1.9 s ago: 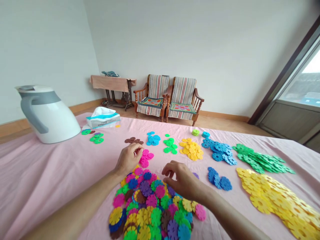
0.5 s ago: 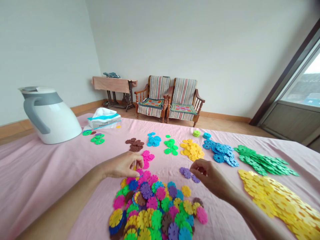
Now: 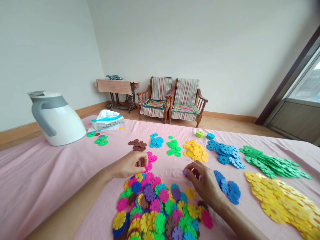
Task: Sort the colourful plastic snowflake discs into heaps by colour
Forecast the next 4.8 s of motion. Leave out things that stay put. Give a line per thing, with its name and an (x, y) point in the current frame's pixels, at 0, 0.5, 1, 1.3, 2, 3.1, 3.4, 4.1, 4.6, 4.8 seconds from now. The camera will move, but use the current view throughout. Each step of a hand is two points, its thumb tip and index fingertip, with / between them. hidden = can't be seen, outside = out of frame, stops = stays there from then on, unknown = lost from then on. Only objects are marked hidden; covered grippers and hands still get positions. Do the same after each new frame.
pink snowflake disc: (157, 181) (157, 181) (157, 181) (157, 181) (157, 181) (152, 169) hidden hidden hidden hidden
pink snowflake disc: (164, 196) (164, 196) (164, 196) (164, 196) (164, 196) (164, 196) (165, 196) (148, 159) hidden hidden
left hand: (145, 170)/(145, 168) (149, 182)/(153, 174) (145, 188)/(151, 178) (149, 184)/(152, 182) (157, 177)/(158, 172) (162, 175)/(162, 176) (166, 206)/(172, 195) (152, 159)/(153, 158) (154, 190)/(167, 182) (154, 189)/(165, 183)

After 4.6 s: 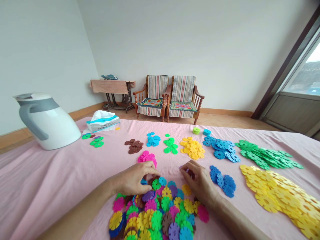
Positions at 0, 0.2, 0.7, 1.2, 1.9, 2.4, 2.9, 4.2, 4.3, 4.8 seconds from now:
brown snowflake disc: (151, 181) (151, 179) (147, 162) (147, 166) (146, 171) (130, 146) hidden hidden hidden hidden
brown snowflake disc: hidden hidden (154, 181) (154, 181) (154, 179) (132, 146) hidden hidden hidden hidden
yellow snowflake disc: (135, 170) (135, 170) (135, 170) (135, 170) (135, 170) (135, 170) (135, 169) (170, 179) (179, 167) (197, 148)
left hand: (149, 189)/(163, 180) (150, 188)/(161, 181) (146, 168)/(149, 163) (149, 173)/(150, 171) (150, 179)/(152, 177) (134, 147)/(132, 146) (137, 172)/(135, 169) (169, 177)/(166, 178) (162, 167)/(159, 170) (145, 151)/(144, 153)
right hand: (184, 170)/(182, 174) (183, 170)/(181, 174) (183, 171)/(181, 174) (183, 171)/(181, 174) (183, 171)/(181, 174) (183, 171)/(181, 174) (184, 171)/(181, 175) (176, 178)/(176, 181) (184, 167)/(183, 170) (197, 148)/(194, 148)

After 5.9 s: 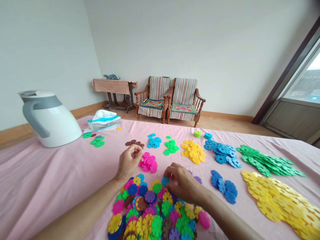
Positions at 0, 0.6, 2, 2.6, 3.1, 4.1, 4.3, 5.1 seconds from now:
light blue snowflake disc: (165, 181) (170, 167) hidden hidden hidden hidden hidden hidden
yellow snowflake disc: (167, 198) (167, 198) (167, 198) (167, 198) (167, 198) (165, 200) (165, 199) (191, 152)
left hand: (143, 151)/(142, 153) (148, 156)/(149, 157) (144, 151)/(145, 153) stops
right hand: (173, 185)/(166, 181) (173, 166)/(170, 166) (175, 186)/(174, 182) (161, 156)/(160, 156) (158, 192)/(155, 183) (170, 204)/(162, 196) (169, 205)/(164, 197) (188, 154)/(188, 156)

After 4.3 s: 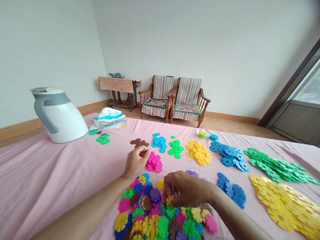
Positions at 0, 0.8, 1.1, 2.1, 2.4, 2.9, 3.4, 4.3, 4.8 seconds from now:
mixed-colour pile of discs: (159, 213) (159, 213) (159, 213) (159, 213) (159, 213) (147, 215) (161, 220) (162, 209) (155, 204)
yellow snowflake disc: (170, 199) (196, 153) hidden hidden hidden hidden hidden hidden hidden
yellow snowflake disc: hidden (169, 189) (169, 189) (182, 171) (201, 150) hidden hidden hidden hidden
left hand: (150, 152)/(150, 154) (150, 151)/(150, 153) (150, 151)/(150, 153) (150, 151)/(150, 154) (150, 151)/(150, 153) (150, 151)/(151, 152) outside/(153, 209) (170, 238)/(175, 193) (157, 172)/(160, 154)
right hand: (176, 206)/(171, 197) (195, 154)/(194, 157) (177, 190)/(169, 185) (183, 168)/(185, 172) (201, 151)/(200, 153) (155, 228)/(151, 204) outside/(191, 199) (179, 226)/(173, 190) (186, 205)/(181, 187)

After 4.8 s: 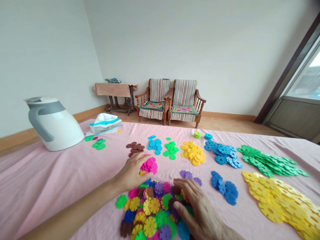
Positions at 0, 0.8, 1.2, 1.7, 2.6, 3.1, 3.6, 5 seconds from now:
heap of pink discs: (150, 165) (147, 160) (147, 161) (134, 165) (127, 169) (127, 164) (122, 163) (124, 158)
left hand: (152, 174)/(155, 156) (149, 162)/(152, 161) (150, 162)/(155, 161) (139, 162)/(139, 166) (132, 164)/(133, 167) (131, 166)/(134, 164) (125, 160)/(127, 156) (127, 159)/(130, 156)
right hand: (178, 205)/(174, 187) (178, 202)/(173, 193) stops

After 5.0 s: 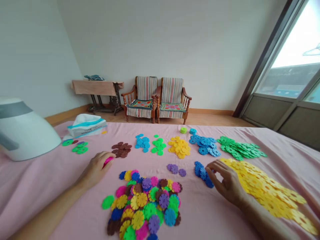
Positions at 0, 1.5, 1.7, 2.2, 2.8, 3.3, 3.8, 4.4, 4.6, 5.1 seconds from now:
heap of pink discs: (108, 161) (83, 170) stops
dark blue snowflake disc: (135, 173) (135, 173) (135, 173) (133, 175) (127, 169) stops
pink snowflake disc: hidden (152, 184) (152, 184) (152, 185) (147, 179) (137, 184) (102, 164) hidden hidden hidden
left hand: (112, 161)/(115, 158) (128, 183)/(134, 175) (129, 184)/(135, 174) (132, 177)/(138, 176) (130, 175)/(136, 164) (139, 186)/(139, 184) (105, 161)/(107, 163) (106, 167)/(110, 165) (117, 169)/(122, 165) (132, 171)/(139, 174)
right hand: (208, 172)/(206, 174) (157, 174)/(152, 171) (157, 186)/(152, 184) (157, 184)/(153, 181) (151, 177)/(152, 179) (143, 184)/(142, 186) (156, 168)/(157, 173) (157, 170)/(157, 174) (157, 170)/(157, 174) (159, 172)/(157, 176)

